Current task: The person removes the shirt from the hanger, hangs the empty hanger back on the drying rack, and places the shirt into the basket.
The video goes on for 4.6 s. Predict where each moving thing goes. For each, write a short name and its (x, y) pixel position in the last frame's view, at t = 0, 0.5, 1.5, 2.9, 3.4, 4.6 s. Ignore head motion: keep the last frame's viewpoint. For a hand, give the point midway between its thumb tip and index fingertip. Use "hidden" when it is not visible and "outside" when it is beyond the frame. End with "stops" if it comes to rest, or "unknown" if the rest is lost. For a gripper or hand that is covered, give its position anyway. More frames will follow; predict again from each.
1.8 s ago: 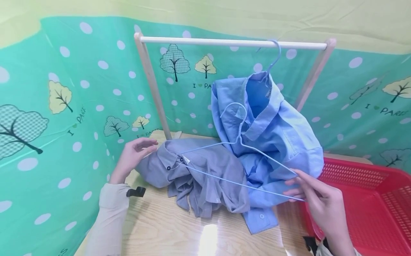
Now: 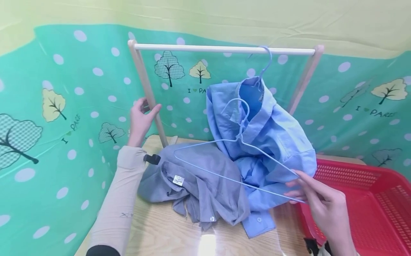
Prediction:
light blue wire hanger: (239, 141) (240, 137) (238, 109) (217, 89) (213, 89) (213, 86)
right hand: (297, 181) (295, 176) (285, 153) (258, 126) (250, 129) (234, 162)

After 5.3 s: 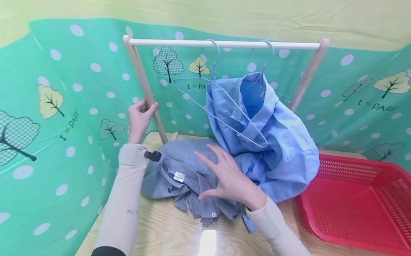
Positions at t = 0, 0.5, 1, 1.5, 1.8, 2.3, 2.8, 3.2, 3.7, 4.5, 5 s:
gray shirt: (194, 177) (194, 177) (194, 178) (194, 177) (194, 177) (194, 178) (193, 178) (191, 180) (193, 182) (199, 184) (213, 189)
right hand: (195, 176) (188, 176) (188, 177) (188, 176) (188, 177) (189, 180) (194, 180) (195, 178) (193, 173) (199, 171) (222, 173)

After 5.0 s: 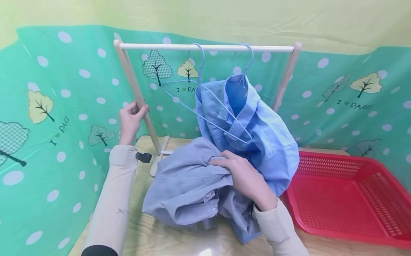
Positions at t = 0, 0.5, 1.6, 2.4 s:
gray shirt: (198, 183) (212, 183) (258, 182) (296, 184)
right hand: (209, 171) (226, 170) (287, 169) (328, 173)

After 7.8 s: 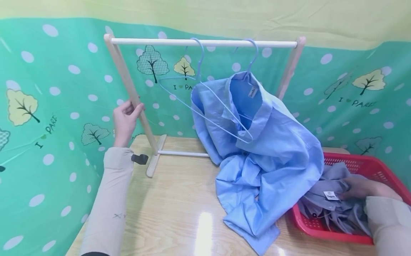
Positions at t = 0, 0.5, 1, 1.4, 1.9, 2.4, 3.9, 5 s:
light blue shirt: (263, 153) (263, 153) (263, 153) (263, 153) (263, 153) (263, 153) (254, 149) (250, 160)
light blue wire hanger: (248, 74) (248, 74) (248, 74) (248, 74) (248, 74) (249, 74) (257, 66) (240, 89)

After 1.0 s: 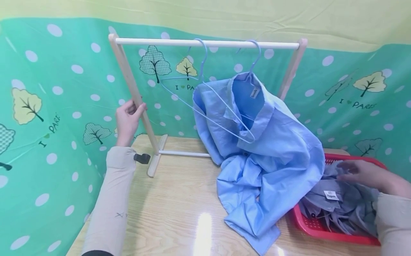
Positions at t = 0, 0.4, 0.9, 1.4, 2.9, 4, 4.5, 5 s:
light blue shirt: (265, 154) (265, 154) (265, 154) (264, 154) (256, 150) (252, 160) (246, 166) (242, 169)
light blue wire hanger: (250, 75) (250, 75) (250, 75) (251, 74) (259, 67) (242, 90) (234, 98) (229, 108)
right hand: (338, 173) (326, 151) (316, 125) (296, 121) (292, 122) (281, 138) (270, 144) (263, 152)

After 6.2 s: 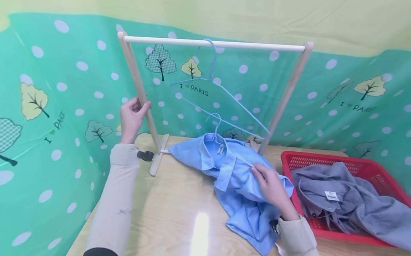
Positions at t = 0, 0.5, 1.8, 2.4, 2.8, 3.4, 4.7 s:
light blue shirt: (239, 180) (237, 182) (230, 187) (227, 189) (226, 189) (226, 190) (224, 192)
light blue wire hanger: (215, 137) (211, 141) (204, 146) (199, 145) (200, 145) (203, 145) (200, 147)
left hand: (145, 98) (126, 95) (171, 161) (183, 157) (188, 156) (190, 157) (187, 159)
right hand: (250, 172) (248, 176) (246, 178) (239, 177) (238, 181) (221, 170) (225, 176)

